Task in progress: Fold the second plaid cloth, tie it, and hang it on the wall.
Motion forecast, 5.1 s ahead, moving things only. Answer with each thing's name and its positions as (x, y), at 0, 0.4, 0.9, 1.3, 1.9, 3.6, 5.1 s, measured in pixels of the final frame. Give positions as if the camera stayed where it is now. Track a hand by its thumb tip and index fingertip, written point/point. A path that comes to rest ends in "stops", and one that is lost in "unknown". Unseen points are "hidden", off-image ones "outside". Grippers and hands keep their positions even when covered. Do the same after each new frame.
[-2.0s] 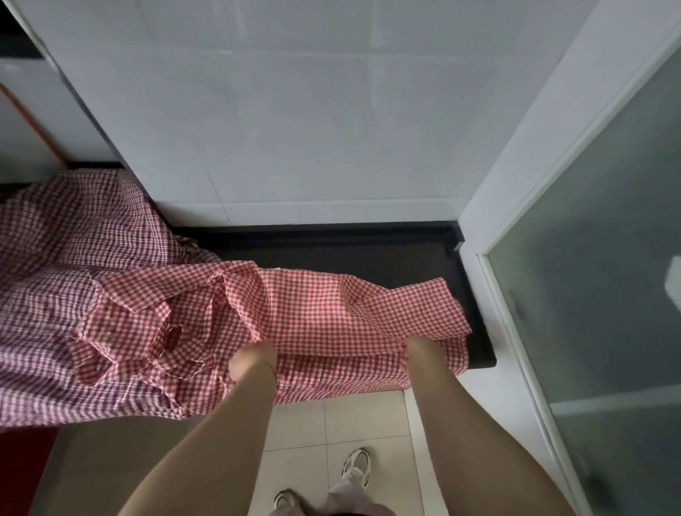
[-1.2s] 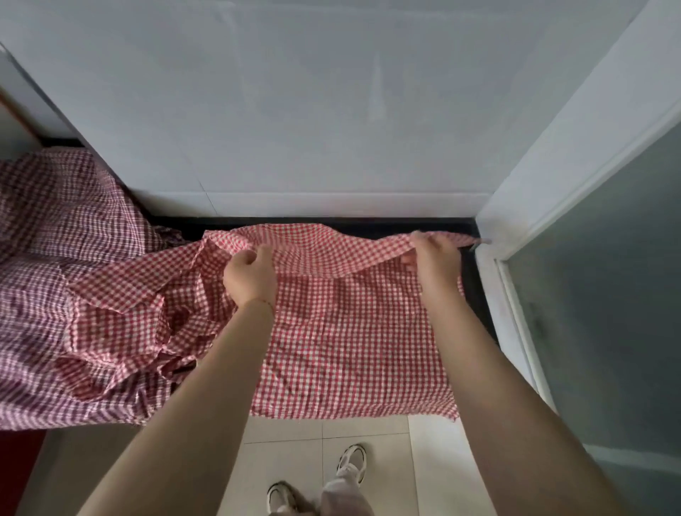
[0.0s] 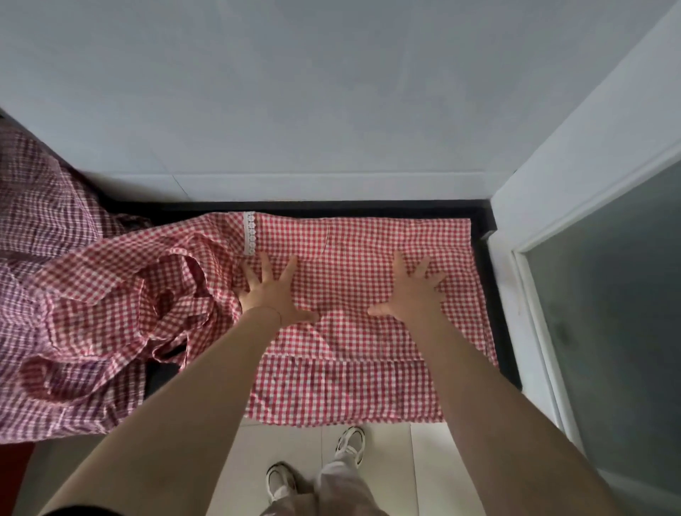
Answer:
red and white gingham apron with lace trim: (309, 296) (312, 276) (297, 289) (295, 291) (273, 293) (284, 311) (300, 292)
left hand: (319, 317)/(293, 253) (322, 290)/(295, 234) (222, 305)/(212, 290) (224, 326)/(209, 290) (216, 299)/(209, 279) (237, 336)/(238, 340) (282, 350)/(280, 297)
right hand: (366, 310)/(402, 251) (371, 280)/(409, 233) (344, 319)/(365, 270) (303, 353)/(318, 297) (321, 333)/(330, 322) (435, 322)/(428, 321) (388, 329)/(410, 298)

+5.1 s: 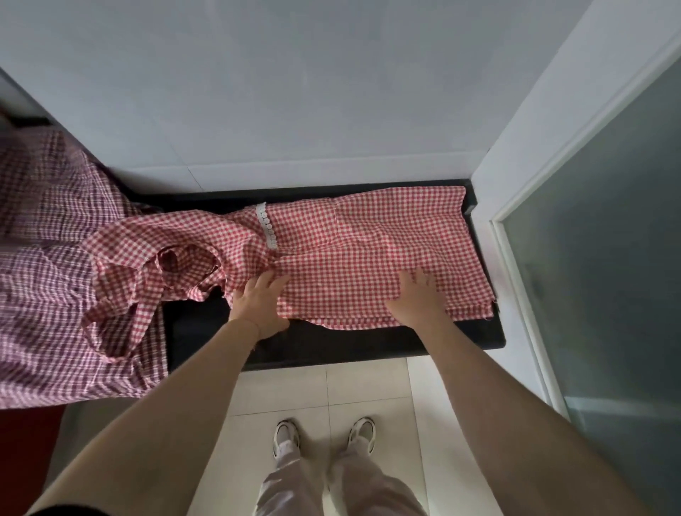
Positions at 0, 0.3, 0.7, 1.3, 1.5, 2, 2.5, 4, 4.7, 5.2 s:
red and white gingham apron with lace trim: (303, 266) (294, 268) (288, 266) (284, 256) (283, 250) (283, 250) (285, 276) (300, 279) (291, 271) (287, 275)
left hand: (290, 317)/(286, 271) (281, 310)/(284, 298) (212, 304)/(213, 318) (224, 265)/(234, 267) (233, 262)/(232, 258) (244, 284)/(239, 287) (241, 295)/(249, 279) (308, 329)/(290, 271) (291, 293)/(284, 296) (268, 339)/(272, 348)
right hand: (384, 295)/(402, 268) (298, 326)/(310, 305) (309, 289)/(315, 296) (317, 305)/(311, 270) (310, 289)/(308, 264) (271, 291)/(274, 279) (296, 296)/(301, 290) (363, 312)/(401, 277) (395, 275)/(399, 281) (396, 331)/(395, 334)

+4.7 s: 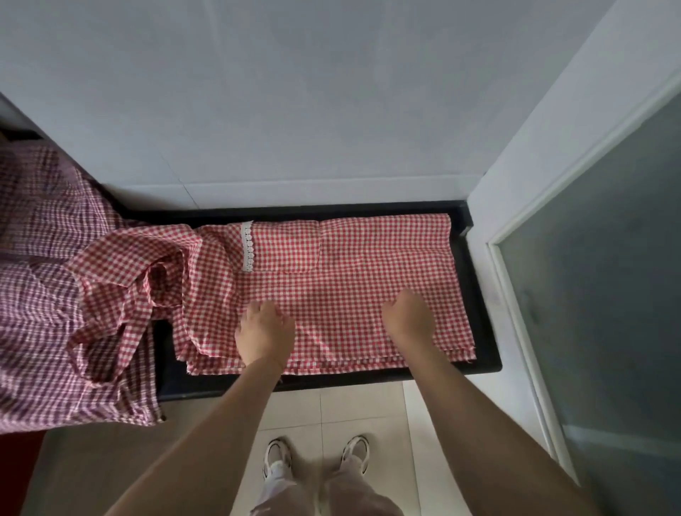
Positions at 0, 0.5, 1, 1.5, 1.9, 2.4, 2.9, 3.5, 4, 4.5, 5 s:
red and white gingham apron with lace trim: (287, 293) (282, 299) (281, 298) (285, 305) (286, 307) (291, 307) (293, 307) (300, 303) (294, 303) (292, 302) (295, 291)
left hand: (287, 315)/(279, 318) (262, 363)/(266, 372) (259, 354)/(257, 360) (256, 360)/(258, 362) (261, 374)/(264, 385) (333, 382)/(310, 326) (337, 373)/(342, 360) (335, 314)/(326, 326) (334, 294)/(316, 262) (333, 296)/(320, 270) (356, 255)/(352, 232)
right hand: (392, 297)/(396, 304) (393, 355)/(392, 358) (398, 340)/(402, 343) (408, 341)/(412, 350) (411, 356)/(413, 361) (464, 360)/(465, 359) (467, 368)/(470, 364) (416, 311)/(421, 297) (377, 289)/(381, 265) (366, 260)/(370, 235) (390, 264)/(393, 240)

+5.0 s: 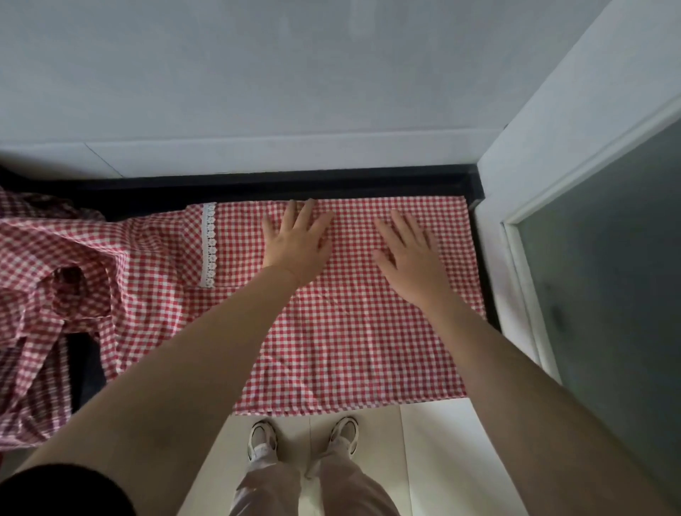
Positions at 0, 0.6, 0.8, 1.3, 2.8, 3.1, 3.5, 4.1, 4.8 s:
red and white gingham apron with lace trim: (250, 287) (246, 306) (247, 309) (263, 312) (129, 334) (129, 326) (172, 322) (176, 323) (191, 320)
left hand: (332, 236)/(329, 206) (317, 293)/(306, 263) (300, 299)/(293, 265) (59, 320)/(54, 282) outside outside outside outside outside/(16, 395)
right hand: (377, 248)/(382, 217) (374, 277)/(390, 245) (405, 270)/(419, 241) (191, 292)/(189, 286) outside outside (63, 335)/(103, 304) (91, 350)/(111, 332) (133, 325)/(139, 331)

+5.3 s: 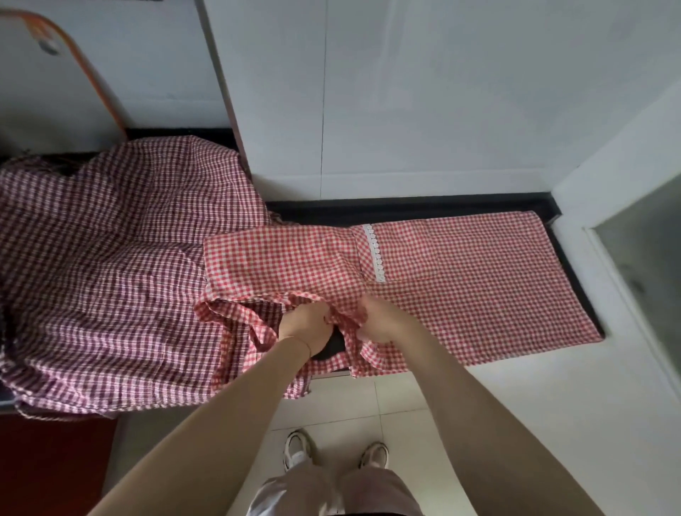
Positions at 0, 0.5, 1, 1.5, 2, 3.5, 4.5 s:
left hand: (329, 321)/(327, 321) (352, 348)/(328, 354) (351, 339)/(348, 351) (385, 357)/(367, 340) (364, 335)/(369, 338) (372, 325)/(378, 301) (373, 339)/(351, 287)
right hand: (362, 332)/(358, 317) (383, 345)/(385, 358) (385, 359)/(381, 367) (389, 355)/(393, 359) (405, 343)/(392, 333) (376, 361)/(375, 365) (406, 442)/(410, 447)

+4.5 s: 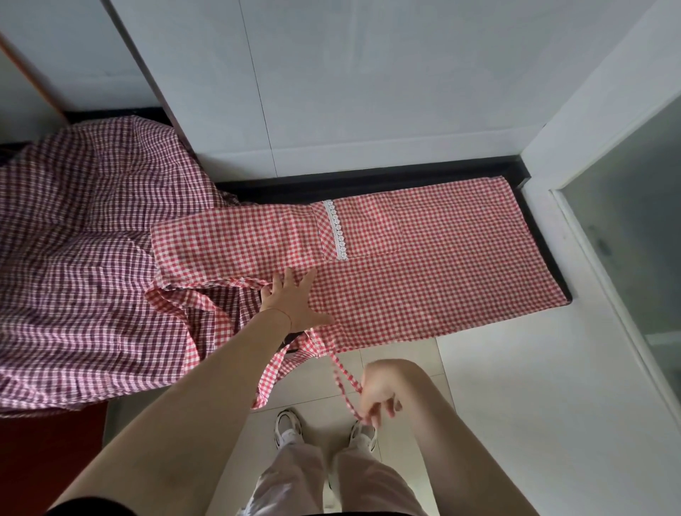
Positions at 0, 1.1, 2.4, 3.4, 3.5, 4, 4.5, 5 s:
left hand: (334, 317)/(312, 265) (320, 329)/(298, 342) (310, 355)/(287, 350) (319, 300)/(325, 299) (313, 294)/(319, 297) (311, 296)/(313, 302) (307, 306)/(310, 302) (308, 300)/(300, 268)
right hand: (367, 415)/(372, 419) (330, 300)/(326, 307) (344, 370)/(367, 380) (334, 323)/(324, 313) (320, 321)/(316, 310) (321, 302)/(329, 315) (362, 362)/(378, 368) (321, 331)/(337, 279)

